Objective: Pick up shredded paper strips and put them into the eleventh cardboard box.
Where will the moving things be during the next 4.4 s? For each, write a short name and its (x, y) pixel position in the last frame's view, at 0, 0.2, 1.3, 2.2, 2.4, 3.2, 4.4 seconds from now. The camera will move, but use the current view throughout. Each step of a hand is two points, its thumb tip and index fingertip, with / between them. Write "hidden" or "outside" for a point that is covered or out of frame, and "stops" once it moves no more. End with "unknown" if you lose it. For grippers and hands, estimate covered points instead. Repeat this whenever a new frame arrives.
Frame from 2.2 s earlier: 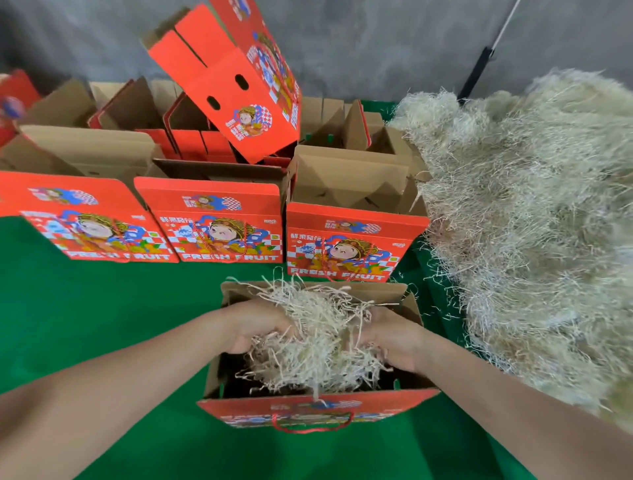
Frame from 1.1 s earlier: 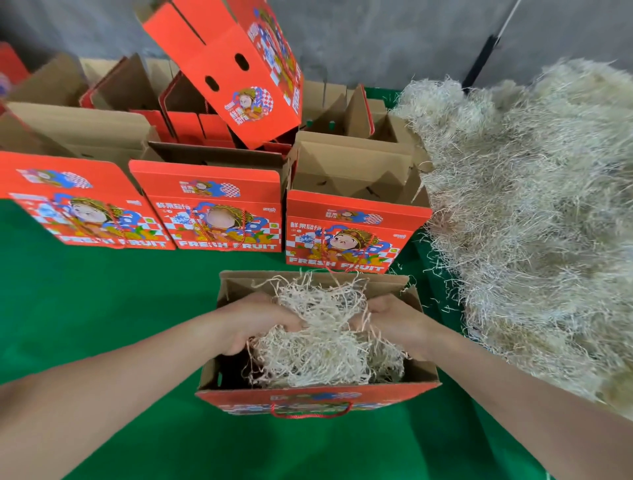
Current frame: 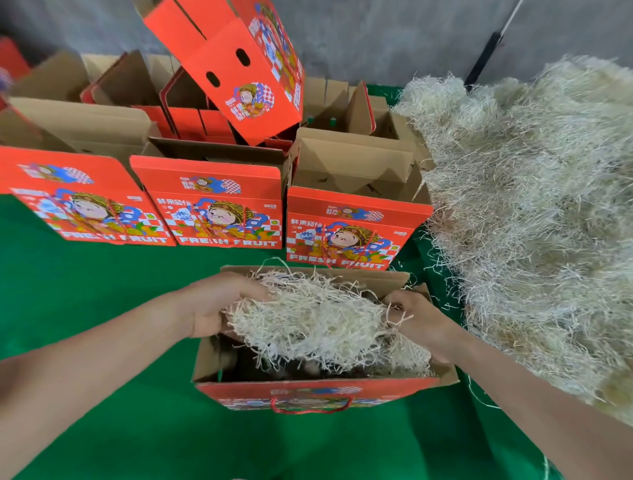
left hand: (280, 302)/(275, 291) (291, 302)/(285, 296) (278, 331)/(263, 286) (278, 316)/(273, 314) (292, 328)/(294, 320) (288, 303)/(267, 283) (276, 318)/(257, 285)
right hand: (387, 315)/(379, 318) (363, 318)/(348, 309) (368, 329)/(366, 321) (335, 325)/(335, 321) (313, 326)/(320, 320) (356, 323)/(338, 293) (357, 314)/(358, 313)

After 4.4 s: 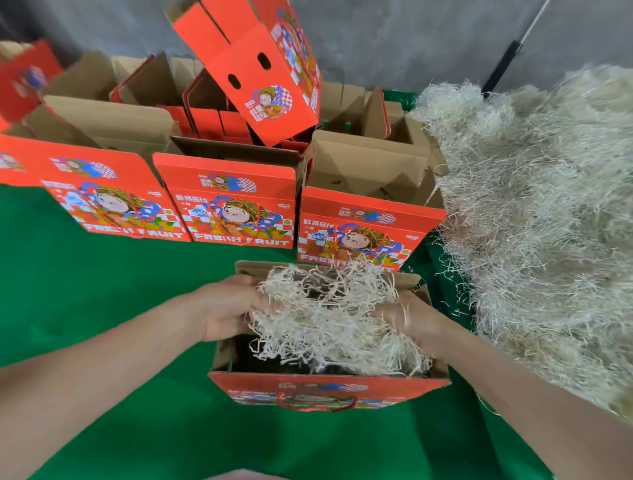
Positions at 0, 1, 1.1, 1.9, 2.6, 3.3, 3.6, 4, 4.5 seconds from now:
first bunch of shredded paper strips: (331, 319) (325, 322) (320, 322) (331, 330) (325, 323) (332, 324) (321, 329) (322, 349) (324, 362)
left hand: (288, 313)/(269, 281) (277, 300)/(254, 276) (297, 305)/(286, 297) (338, 344)/(335, 332) (337, 325)/(304, 303) (284, 308)/(272, 286) (282, 326)/(293, 311) (277, 333)/(270, 315) (291, 350)/(285, 348)
right hand: (366, 313)/(368, 313) (360, 303)/(365, 302) (350, 304)/(361, 306) (362, 309)/(354, 299) (350, 323)/(359, 298) (394, 341)/(375, 301) (374, 355)/(368, 334) (354, 343)/(353, 339) (354, 344)/(349, 341)

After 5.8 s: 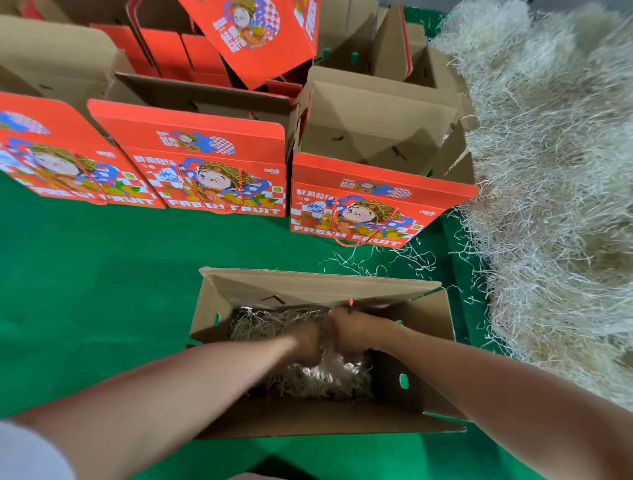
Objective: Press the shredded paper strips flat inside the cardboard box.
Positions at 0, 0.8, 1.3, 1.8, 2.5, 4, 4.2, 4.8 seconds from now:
left hand: (312, 358)/(320, 343) (327, 381)/(322, 354) (318, 367)/(319, 350) (288, 350)/(289, 345) (261, 374)/(278, 365) (215, 392)/(229, 381) (266, 359)/(272, 351) (250, 351)/(252, 336)
right hand: (346, 352)/(335, 340) (347, 347)/(341, 351) (325, 352)/(333, 353) (368, 342)/(374, 357) (378, 377)/(364, 376) (379, 387)/(351, 383) (353, 362)/(342, 359) (357, 347)/(325, 342)

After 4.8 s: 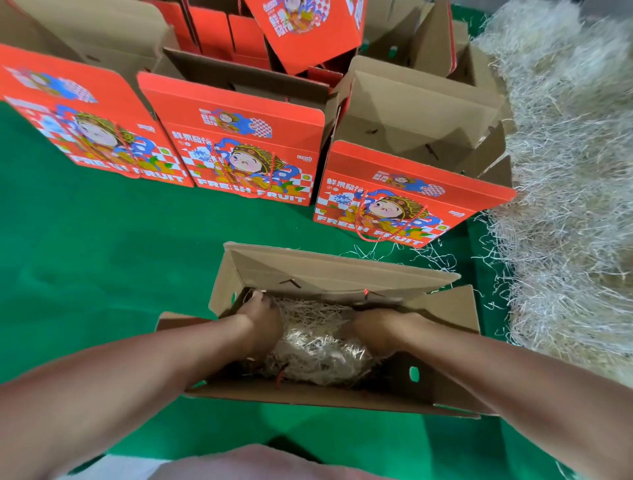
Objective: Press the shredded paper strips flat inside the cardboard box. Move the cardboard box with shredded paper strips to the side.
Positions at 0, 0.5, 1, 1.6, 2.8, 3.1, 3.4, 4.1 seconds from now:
first bunch of shredded paper strips: (311, 342) (309, 340) (312, 341) (319, 341) (318, 349) (297, 322) (245, 259) (148, 230)
red cardboard fruit box: (334, 335) (334, 335) (334, 335) (334, 335) (327, 319) (301, 292) (262, 249) (232, 224)
left hand: (268, 332)/(270, 318) (260, 364)/(282, 354) (258, 363)/(284, 362) (248, 358)/(287, 349) (262, 297)/(276, 266) (188, 287)/(199, 263) (140, 240)/(153, 234) (55, 221)/(51, 239)
right hand: (373, 339)/(341, 331) (363, 345)/(340, 332) (376, 375)/(367, 364) (376, 376)/(367, 359) (384, 272)/(386, 254) (355, 241)/(362, 243) (286, 180)/(280, 149) (222, 247)/(224, 252)

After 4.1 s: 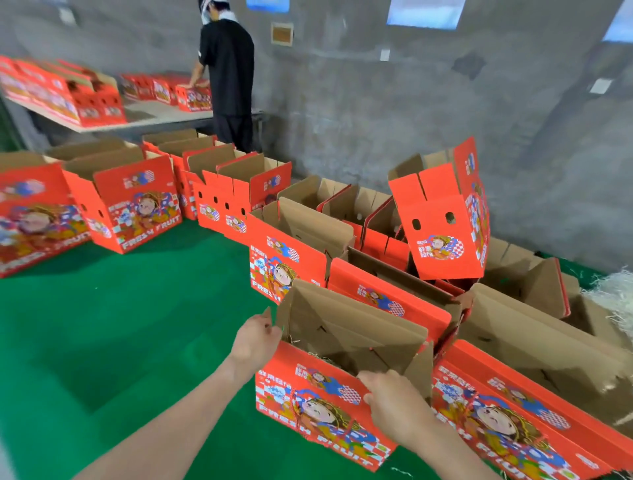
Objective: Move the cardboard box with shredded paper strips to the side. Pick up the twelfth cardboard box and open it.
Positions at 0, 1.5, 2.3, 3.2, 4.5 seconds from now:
red cardboard fruit box: (341, 374) (326, 304) stops
red cardboard fruit box: (125, 198) (99, 175) (83, 227) outside outside
left hand: (271, 328)/(269, 339) (111, 183)/(112, 182) (154, 254)/(154, 254) (359, 373)/(371, 347) (508, 444)/(513, 431)
right hand: (360, 391)/(361, 396) (207, 245)/(219, 253) (163, 233)/(168, 256) (464, 433)/(455, 433) outside/(569, 465)

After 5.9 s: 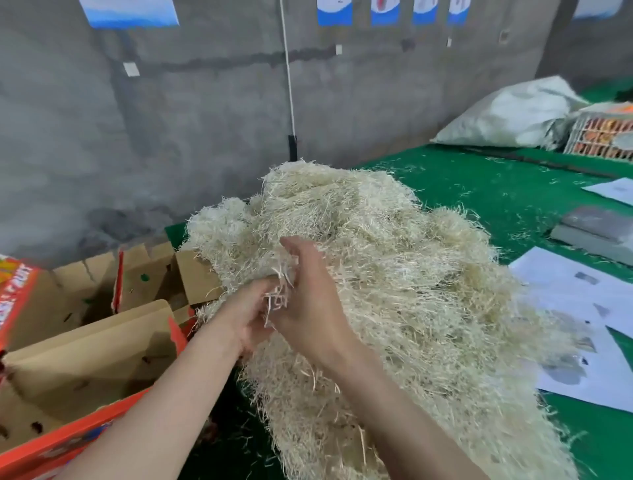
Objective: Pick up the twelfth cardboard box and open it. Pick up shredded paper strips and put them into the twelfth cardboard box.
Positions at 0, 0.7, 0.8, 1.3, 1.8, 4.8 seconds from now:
second bunch of shredded paper strips: (272, 282) (224, 281) (205, 278) (190, 288) (201, 293) hidden
left hand: (298, 275)/(299, 281) (197, 255)/(197, 259) (176, 242)/(188, 256) (189, 270)/(180, 267) (154, 259)/(149, 252) unknown
right hand: (272, 315)/(277, 237) (268, 301)/(291, 307) (255, 303)/(277, 319) (219, 307)/(237, 214) (319, 374)/(308, 309) unknown

